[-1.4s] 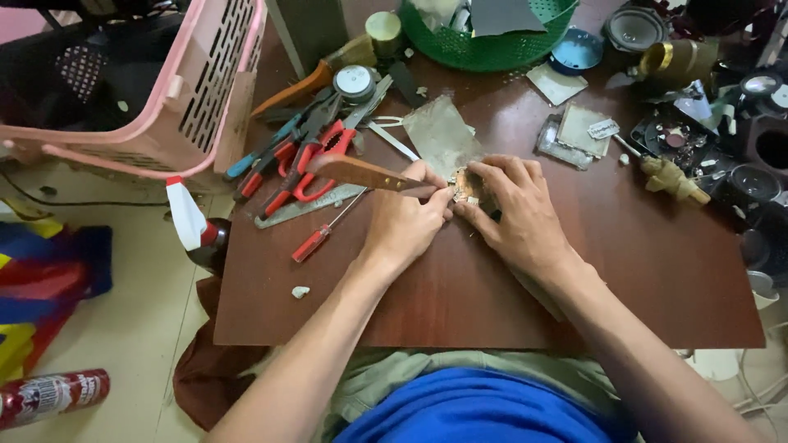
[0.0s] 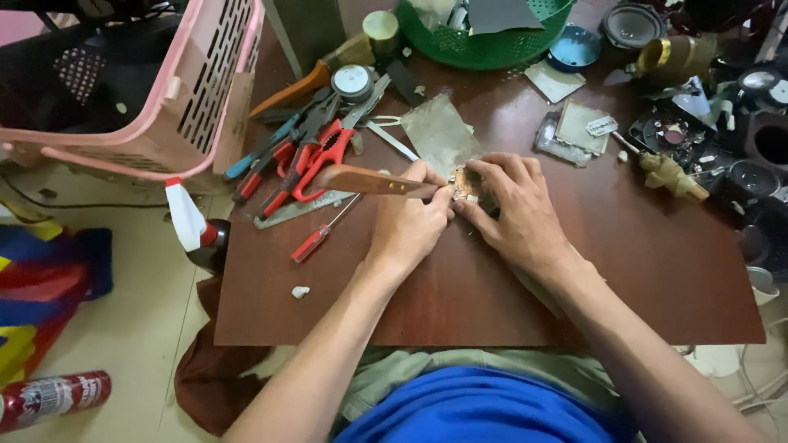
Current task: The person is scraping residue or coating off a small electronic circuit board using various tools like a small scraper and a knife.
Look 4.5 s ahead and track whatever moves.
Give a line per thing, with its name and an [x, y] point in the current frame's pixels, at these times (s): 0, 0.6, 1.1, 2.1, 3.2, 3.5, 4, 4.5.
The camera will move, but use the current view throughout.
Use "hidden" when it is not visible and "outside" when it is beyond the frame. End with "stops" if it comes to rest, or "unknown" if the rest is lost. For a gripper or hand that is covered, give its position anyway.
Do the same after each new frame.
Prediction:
wooden-handled knife: [379, 182] [377, 183] [378, 182] [368, 156] [366, 160] [367, 165] [370, 168] [373, 171]

